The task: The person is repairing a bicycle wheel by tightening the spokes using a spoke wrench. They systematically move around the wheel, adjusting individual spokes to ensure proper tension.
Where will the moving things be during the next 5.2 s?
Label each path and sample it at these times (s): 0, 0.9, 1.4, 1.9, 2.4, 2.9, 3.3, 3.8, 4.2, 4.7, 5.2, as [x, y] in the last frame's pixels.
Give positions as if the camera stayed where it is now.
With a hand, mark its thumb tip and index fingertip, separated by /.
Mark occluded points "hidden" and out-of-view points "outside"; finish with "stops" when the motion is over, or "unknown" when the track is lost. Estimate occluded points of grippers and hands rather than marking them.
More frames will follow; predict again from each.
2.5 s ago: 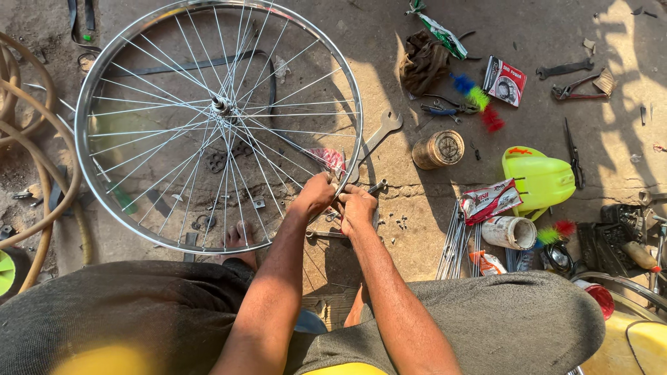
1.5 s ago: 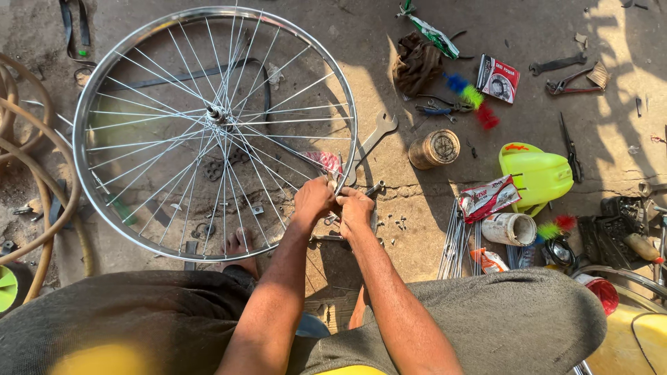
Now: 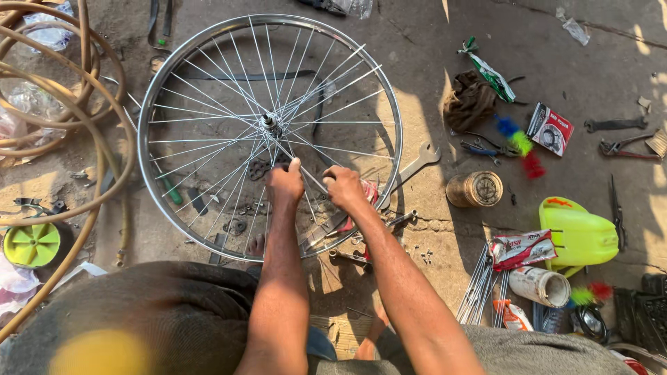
spoked bicycle wheel: [270, 135] [270, 134] [282, 121] [307, 119] [341, 135] [351, 133] [340, 133] [339, 126] [327, 109] [323, 111] [320, 110]
small clear plastic packet: hidden [393, 243] [393, 243] [393, 243] hidden hidden hidden hidden [395, 227] [412, 226] [437, 208]
small metal spoke nipples: [423, 255] [423, 255] [423, 255] [423, 255] [427, 252] [432, 248] [436, 245] [413, 249] hidden hidden hidden
left hand: [297, 161]/[295, 174] [314, 178]/[310, 179] [346, 223]/[341, 222] [394, 188]/[393, 193] [427, 214]/[425, 215] [432, 211]/[432, 209] [425, 214]/[425, 216] [416, 203]/[414, 204] [396, 178]/[397, 178] [397, 182]/[397, 182] [393, 187]/[396, 185]
right hand: [323, 178]/[325, 172] [328, 206]/[326, 192] [358, 213]/[357, 204] [420, 246]/[445, 249] [416, 242]/[422, 231] [424, 243]/[424, 240] [453, 249]/[454, 245] [413, 244]/[410, 248] [394, 239]/[402, 232] [413, 230]/[412, 233] [382, 241]/[383, 233]

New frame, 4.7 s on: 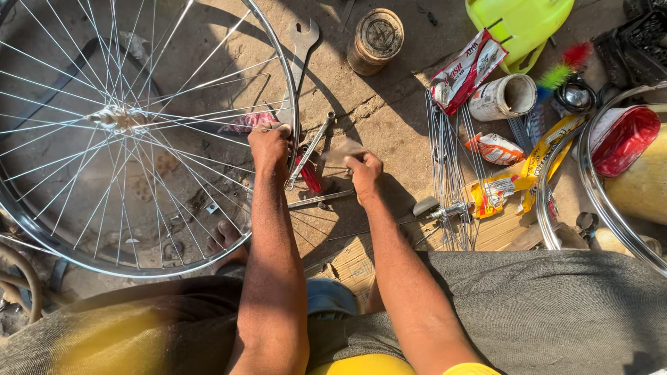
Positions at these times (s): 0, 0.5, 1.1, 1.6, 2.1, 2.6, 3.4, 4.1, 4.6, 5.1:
small clear plastic packet: [343, 152] [354, 115] stops
small metal spoke nipples: hidden hidden hidden hidden hidden [339, 160] [354, 151] [350, 168] [365, 165] [346, 166]
left hand: [289, 127]/[288, 126] [290, 133]/[291, 130] [288, 141]/[291, 139] [290, 145]/[293, 145] [290, 148]/[293, 148] [287, 149]/[289, 149] [286, 146]/[286, 147] [286, 146]/[284, 142] stops
right hand: [348, 155]/[350, 156] [326, 187]/[322, 179] [318, 193]/[318, 191] [337, 166]/[335, 170] [315, 174]/[316, 174] [331, 164]/[332, 154] [355, 149]/[358, 145] [352, 172]/[352, 167] [364, 159]/[362, 158] [345, 173]/[345, 168]

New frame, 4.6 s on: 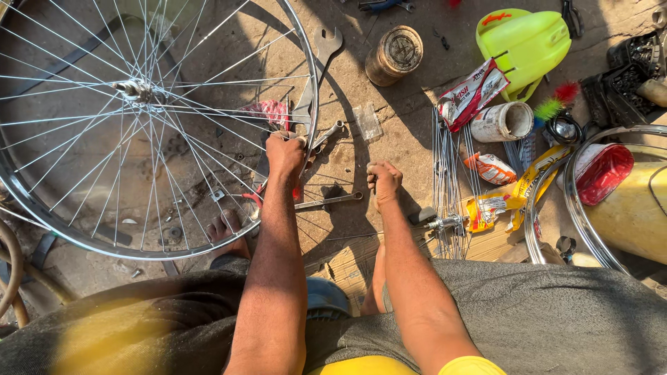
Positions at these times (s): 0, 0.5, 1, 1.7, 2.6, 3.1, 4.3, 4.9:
spoked bicycle wheel: [146, 96] [150, 95] [150, 95] [143, 93] [42, 97] outside outside outside
small clear plastic packet: [367, 121] [367, 121] [367, 121] [367, 121] [366, 124] [301, 36] stops
small metal spoke nipples: [372, 172] [354, 171] [403, 163] [379, 173] hidden hidden hidden hidden
left hand: [301, 140]/[305, 141] [305, 141]/[305, 138] [305, 133]/[302, 137] [303, 136]/[300, 138] [232, 124]/[224, 122] [54, 139]/[56, 137] outside outside
right hand: [373, 166]/[371, 165] [352, 178]/[353, 173] [397, 160]/[402, 156] [375, 173]/[380, 172] [365, 130]/[366, 126] [320, 146]/[321, 144] [158, 279]/[152, 265] [173, 268]/[179, 259]

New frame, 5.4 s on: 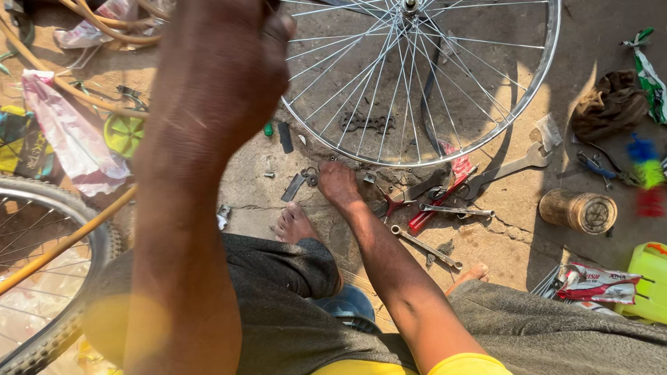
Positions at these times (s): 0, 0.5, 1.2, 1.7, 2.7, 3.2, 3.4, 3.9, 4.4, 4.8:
spoked bicycle wheel: [413, 23] [403, 26] [494, 99] [509, 88] [434, 30] [401, 30] [413, 35] [397, 100] [384, 94] [383, 88]
red-handled screwdriver: [435, 206] [435, 206] [435, 206] [439, 197] [389, 175] stops
shiny ring spanner: [457, 211] [457, 211] [458, 206] [441, 162] stops
long dark open-ended wrench: [415, 193] [415, 193] [398, 214] [410, 196] stops
small metal spoke nipples: hidden [343, 190] hidden hidden hidden [478, 198] [475, 193] [473, 192] [446, 214] [433, 221]
left hand: [281, 16]/[279, 12] outside/[132, 1] [524, 74]/[513, 78] [521, 85]/[513, 77] [431, 108]/[427, 100] [427, 163]/[428, 153] [421, 163]/[417, 163] [390, 213]/[388, 213] [412, 127]/[404, 130] [396, 109]/[405, 117]
right hand: [330, 170]/[329, 167] [341, 181]/[343, 180] [401, 212]/[402, 209] [425, 201]/[423, 196] [405, 226]/[403, 224] [483, 195]/[487, 187] [486, 184]/[487, 179] [483, 177]/[485, 178] [454, 207]/[456, 206] [443, 214]/[446, 215]

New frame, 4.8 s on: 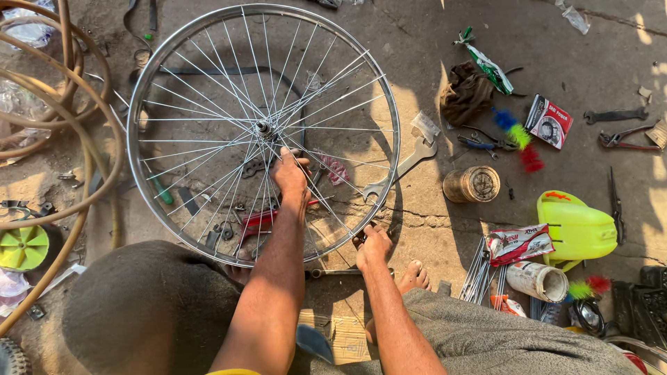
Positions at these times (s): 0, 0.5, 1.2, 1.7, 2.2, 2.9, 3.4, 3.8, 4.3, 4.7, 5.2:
left hand: [284, 150]/[296, 154] [329, 205]/[328, 217] [355, 220]/[353, 221] [356, 218]/[349, 216] [355, 219]/[350, 219] [355, 220]/[346, 214] [355, 223]/[348, 225] [356, 219]/[348, 225] [347, 219]/[345, 224] [348, 219]/[342, 224] [352, 220]/[345, 225]
right hand: [368, 228]/[371, 228] [373, 215]/[376, 213] [366, 237]/[368, 232] [356, 237]/[362, 233] [358, 235]/[365, 233] [360, 233]/[360, 232] stops

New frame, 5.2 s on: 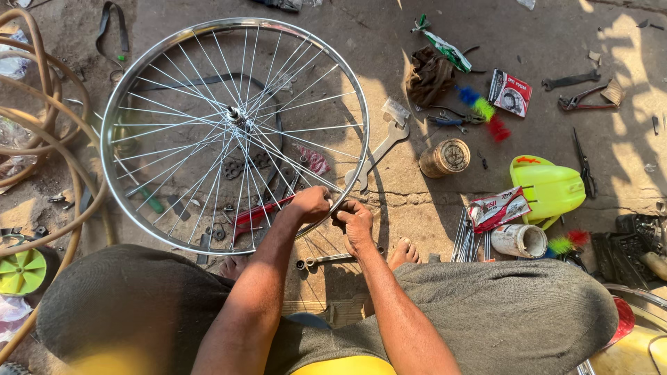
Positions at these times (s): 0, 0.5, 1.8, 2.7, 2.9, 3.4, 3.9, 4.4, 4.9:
right hand: [338, 213]/[340, 208] [334, 214]/[334, 209] [353, 204]/[352, 198] [349, 199]/[347, 195] [350, 195]/[350, 192] [339, 206]/[342, 198] [336, 205]/[341, 199] [337, 203]/[342, 198] [337, 207]/[337, 204]

